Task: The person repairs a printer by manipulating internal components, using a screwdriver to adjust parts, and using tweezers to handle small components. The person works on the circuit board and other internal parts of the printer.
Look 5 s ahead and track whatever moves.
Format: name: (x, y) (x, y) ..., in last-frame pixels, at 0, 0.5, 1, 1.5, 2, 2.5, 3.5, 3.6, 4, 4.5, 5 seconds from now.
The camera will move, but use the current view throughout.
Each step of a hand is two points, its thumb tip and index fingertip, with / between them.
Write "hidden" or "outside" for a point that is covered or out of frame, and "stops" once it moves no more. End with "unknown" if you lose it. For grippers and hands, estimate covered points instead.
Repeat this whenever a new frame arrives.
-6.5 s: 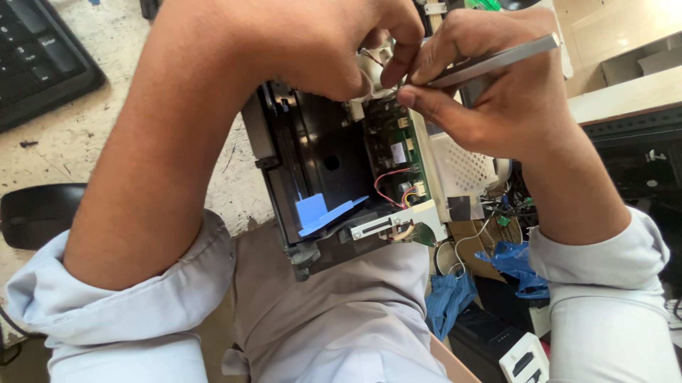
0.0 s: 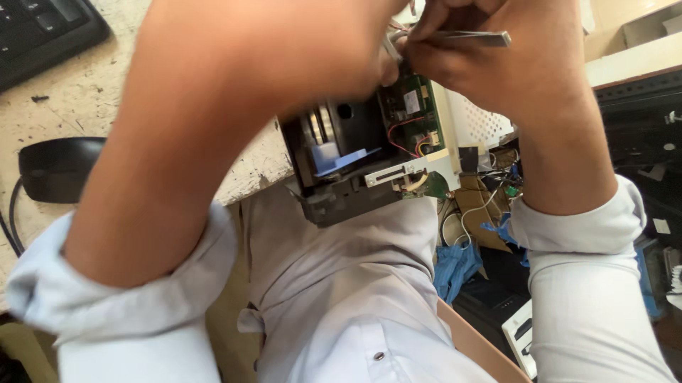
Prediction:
metal tweezers: (453, 38) (452, 29) (460, 28) (453, 29) (493, 24) (623, 37) (579, 41) (577, 39) (581, 42) (602, 45) (588, 40)
left hand: (345, 61)/(351, 36) (354, 103)/(358, 66) (360, 99)/(356, 83) (374, 87)/(367, 83) (377, 80)/(376, 64) (357, 99)/(364, 71) (360, 93)/(384, 50) (360, 98)/(379, 55) (387, 91)/(373, 90) (283, 95)/(261, 43) (276, 123)/(257, 66)
right hand: (412, 55)/(425, 42) (411, 43)/(420, 35) (416, 41)/(424, 33) (414, 43)/(425, 32) (434, 39)/(452, 35) (555, 29)/(566, 21) (539, 31)/(555, 28) (537, 30)/(553, 26) (547, 31)/(568, 26) (583, 29)/(565, 35) (546, 28)/(561, 11)

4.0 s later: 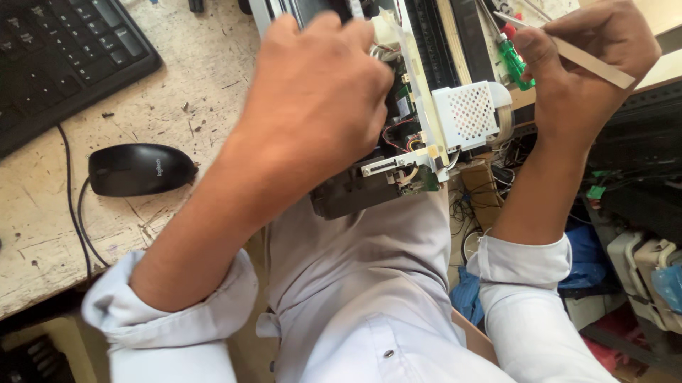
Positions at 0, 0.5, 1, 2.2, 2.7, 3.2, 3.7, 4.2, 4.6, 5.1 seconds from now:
metal tweezers: (565, 49) (583, 51) (568, 47) (445, 119) (421, 159) (468, 68) (463, 26) (453, 49) (451, 48) (446, 51)
left hand: (378, 94)/(367, 94) (284, 96)/(269, 56) (279, 120)/(267, 75) (370, 104)/(381, 70) (368, 87)/(389, 63) (373, 57)/(380, 45) (367, 64)/(383, 37) (381, 62)/(392, 23) (387, 59)/(398, 26) unknown
right hand: (531, 40)/(552, 35) (560, 37)/(551, 43) (527, 37)/(542, 21) (415, 112)/(435, 88) (389, 155)/(414, 148) (425, 79)/(437, 61) (435, 37)/(442, 32) (428, 52)/(443, 51) (425, 57)/(436, 49) (431, 57)/(434, 51)

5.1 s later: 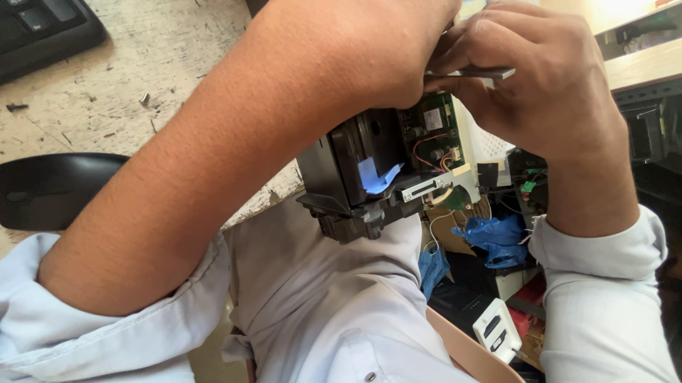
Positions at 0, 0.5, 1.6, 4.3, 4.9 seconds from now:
right hand: (446, 77)/(457, 73) (432, 79)/(447, 78) (436, 81)/(452, 77) (433, 86)/(449, 67) (436, 80)/(450, 70)

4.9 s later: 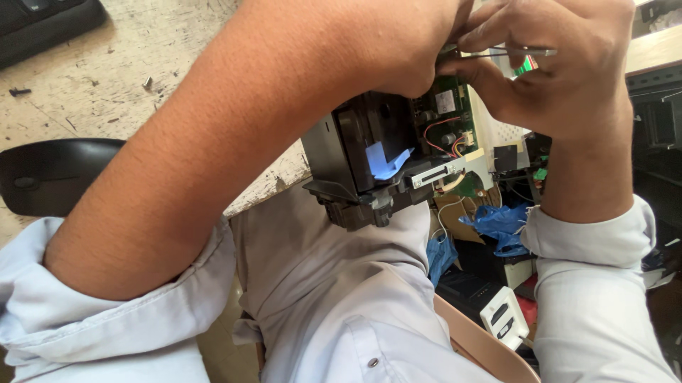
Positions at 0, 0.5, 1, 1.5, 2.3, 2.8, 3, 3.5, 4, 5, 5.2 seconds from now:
metal tweezers: (496, 53) (506, 50) (482, 46) (490, 47) (505, 43) (497, 48) (503, 54) (501, 45) (494, 65) (504, 48) (505, 40)
right hand: (453, 57)/(469, 46) (463, 50)/(478, 45) (462, 52)/(474, 43) (461, 59)/(485, 46) (473, 57)/(494, 47) (462, 65)/(482, 49) (473, 59)/(487, 54) (463, 57)/(488, 49) (475, 68)/(472, 59) (473, 63)/(491, 51) (470, 49)/(500, 47)

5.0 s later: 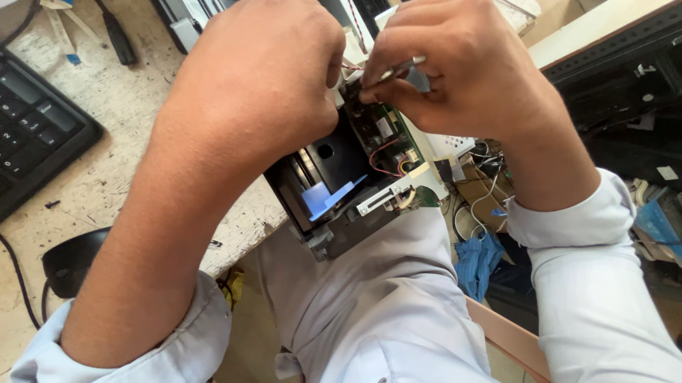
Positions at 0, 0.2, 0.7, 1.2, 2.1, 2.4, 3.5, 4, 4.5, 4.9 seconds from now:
metal tweezers: (394, 70) (393, 63) (380, 67) (399, 72) hidden hidden hidden hidden hidden hidden
left hand: (311, 95)/(318, 81) (313, 93)/(319, 82) (312, 93)/(321, 68) (314, 93)/(321, 77) (311, 96)/(323, 77) (314, 94)/(317, 66) (316, 93)/(327, 78) (316, 95)/(323, 70) (317, 94)/(326, 80) (318, 92)/(329, 75)
right hand: (377, 88)/(380, 79) (368, 79)/(389, 72) (364, 81)/(374, 74) (374, 83)/(394, 69) (378, 79)/(383, 71) (374, 84)/(374, 81) (376, 87)/(395, 78) (372, 88)/(364, 75) (373, 87)/(398, 80) (380, 88)/(383, 77)

